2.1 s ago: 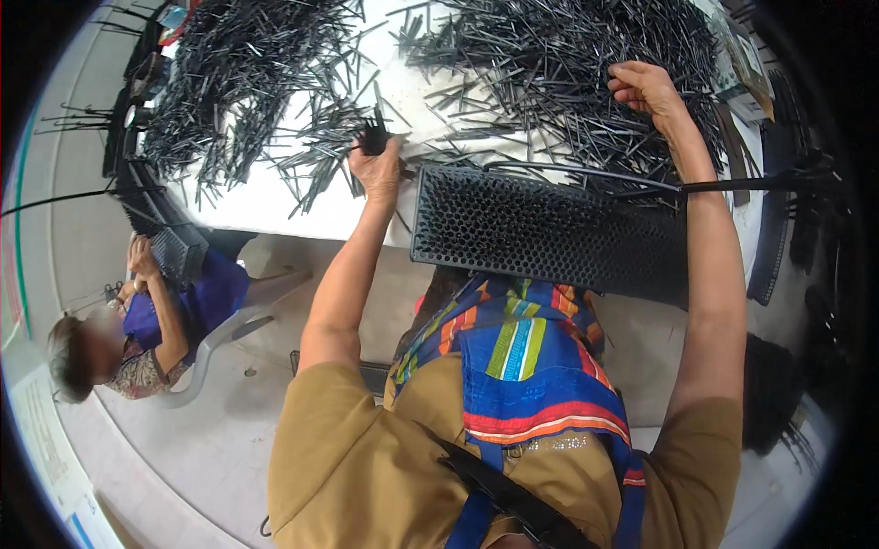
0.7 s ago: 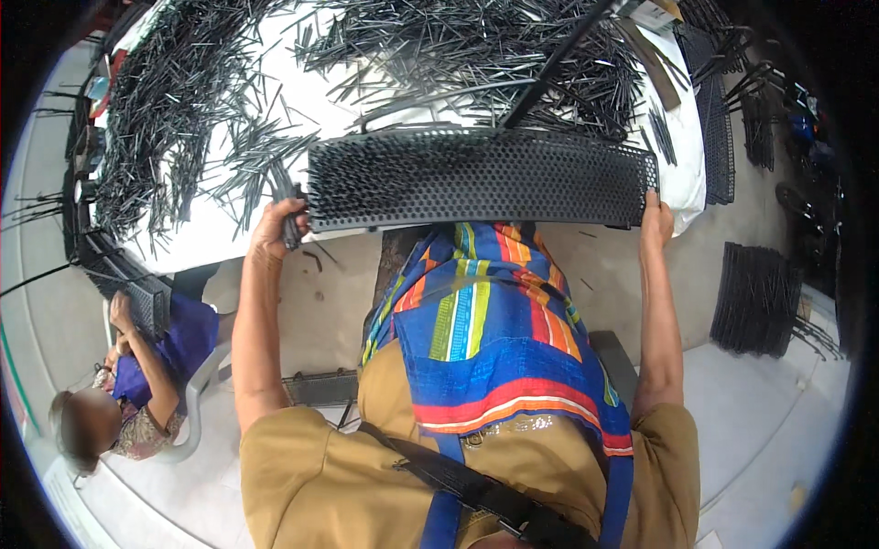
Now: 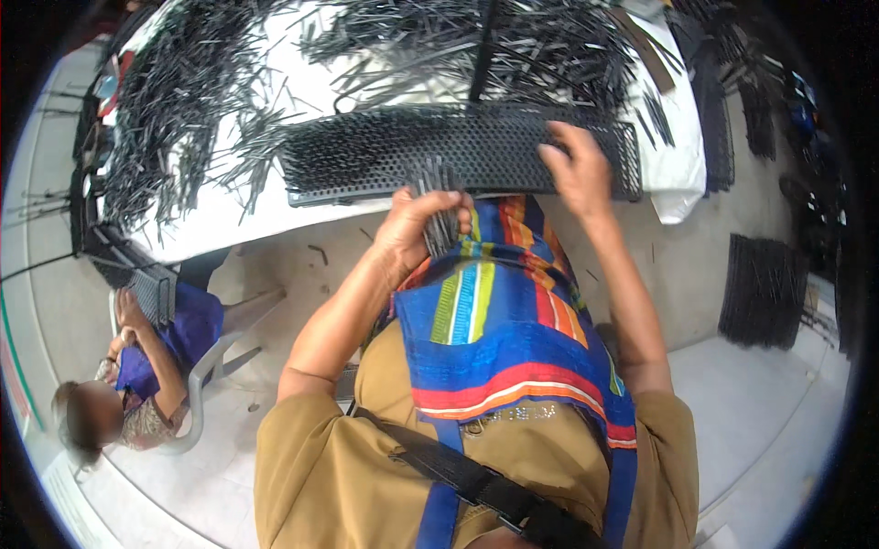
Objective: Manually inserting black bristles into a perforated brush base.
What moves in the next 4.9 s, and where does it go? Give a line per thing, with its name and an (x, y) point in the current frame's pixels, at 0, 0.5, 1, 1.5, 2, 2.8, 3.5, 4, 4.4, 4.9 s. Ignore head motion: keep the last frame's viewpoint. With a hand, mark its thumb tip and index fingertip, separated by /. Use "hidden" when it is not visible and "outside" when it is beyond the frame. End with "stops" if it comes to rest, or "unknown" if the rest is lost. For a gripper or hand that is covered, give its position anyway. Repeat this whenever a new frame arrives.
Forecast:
bundle of black bristles: (437, 203) (494, 236) (463, 226) (455, 192) (456, 194) (452, 179) (452, 180) (446, 178) (449, 171) (447, 169)
single black bristle: hidden hidden (521, 158) (482, 184) hidden hidden hidden hidden hidden hidden
left hand: (452, 195)/(455, 193) (514, 253)/(517, 235) (480, 251)/(483, 235) (477, 198)/(477, 188) (477, 212)/(478, 202) (478, 192)/(476, 187) (476, 192)/(478, 183) (467, 192)/(468, 187) (471, 187)/(473, 178) (472, 185)/(473, 175)
right hand: (551, 151)/(560, 127) (475, 197)/(468, 189) (523, 141)/(524, 129) (481, 163)/(482, 155) (488, 116)/(493, 108) (491, 123)/(494, 112) (474, 162)/(474, 163) (486, 108)/(487, 104) (469, 109)/(472, 104) (462, 112)/(463, 107)

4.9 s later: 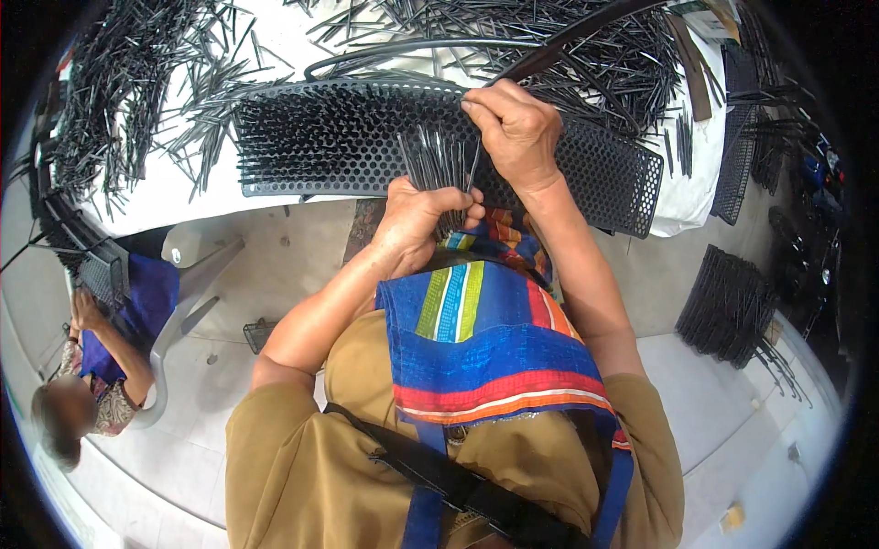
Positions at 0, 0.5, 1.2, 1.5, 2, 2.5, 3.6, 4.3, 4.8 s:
bundle of black bristles: (442, 173) (438, 168) (450, 163) (454, 165) (451, 160) (449, 160) (465, 164) (474, 160) (480, 166)
single black bristle: hidden hidden hidden (493, 173) (515, 116) hidden hidden hidden hidden
left hand: (469, 199)/(472, 186) (468, 191)/(469, 180) (479, 186)/(482, 180) (485, 190)/(487, 179) (480, 182)/(482, 176) (481, 182)/(480, 169) (499, 188)/(499, 174) (500, 184)/(506, 173) (508, 190)/(517, 180)
right hand: (475, 104)/(477, 98) (527, 114)/(531, 108) (492, 119)/(494, 104) (494, 146)/(495, 142) (532, 111)/(539, 107) (511, 109)/(514, 104) (508, 143)/(507, 131) (521, 138)/(527, 128) (515, 163)/(516, 158)

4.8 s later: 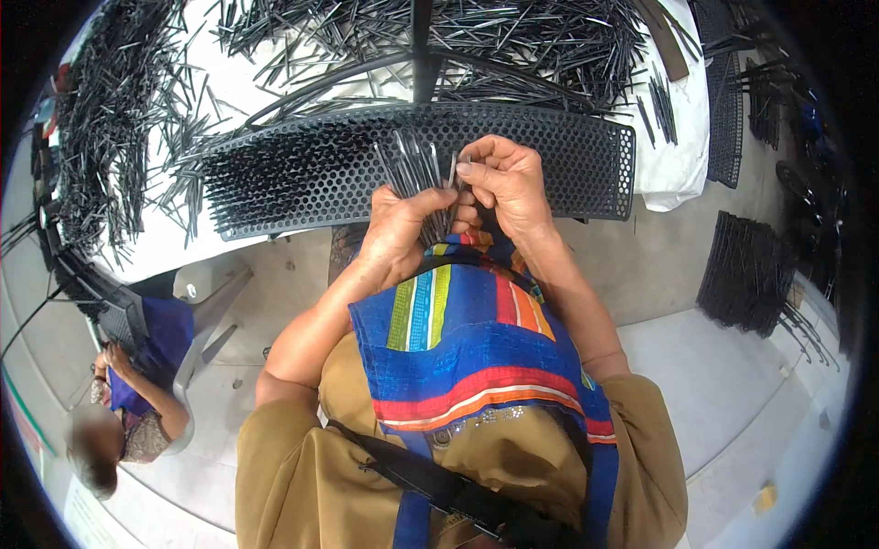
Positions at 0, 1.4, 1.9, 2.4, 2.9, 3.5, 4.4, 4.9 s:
single black bristle: hidden (463, 181) (467, 200) hidden hidden hidden hidden hidden
single black bristle: hidden hidden hidden hidden hidden hidden (480, 162) (506, 113)
left hand: (453, 196)/(462, 184) (449, 203)/(459, 191) (436, 196)/(441, 188) (446, 193)/(451, 191) (453, 188)/(455, 185) (452, 183)/(457, 173) (458, 184)/(460, 173) (454, 185)/(458, 182)
right hand: (458, 167)/(459, 162) (460, 184)/(466, 186) (471, 178)/(472, 156) (493, 106)/(499, 98) (472, 125)/(465, 111) (515, 102)/(520, 98) (502, 133)/(503, 126) (519, 105)/(527, 97)

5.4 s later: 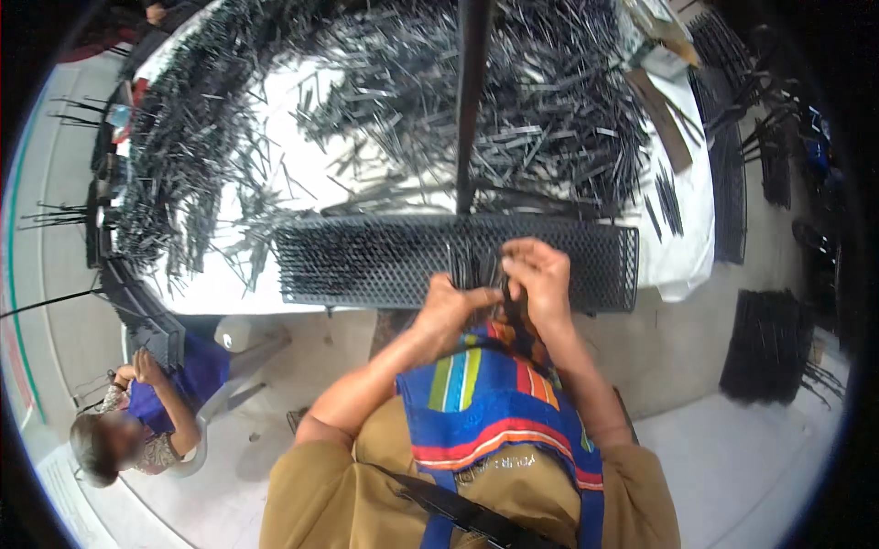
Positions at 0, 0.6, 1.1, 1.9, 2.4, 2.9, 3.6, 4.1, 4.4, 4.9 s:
right hand: (505, 260)/(503, 251) (502, 269)/(501, 254) (523, 254)/(525, 241) (553, 227)/(555, 224) (533, 220)/(537, 215) (519, 218)/(521, 209) (531, 220)/(528, 212) (508, 256)/(509, 251) (518, 220)/(520, 216) (502, 236)/(496, 223)

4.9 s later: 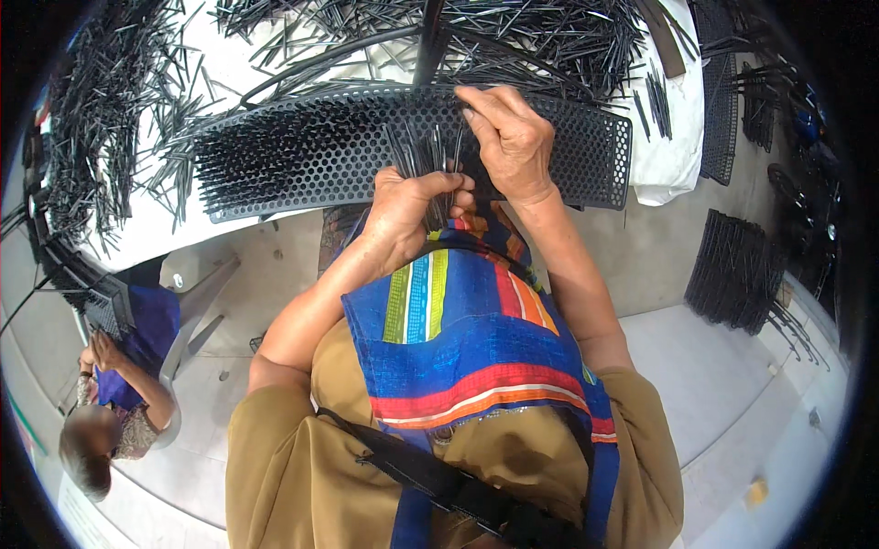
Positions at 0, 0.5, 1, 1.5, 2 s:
right hand: (477, 112)/(469, 96) (517, 100)/(522, 96) (485, 107)/(485, 96) (476, 143)/(474, 141) (473, 150)/(472, 148)

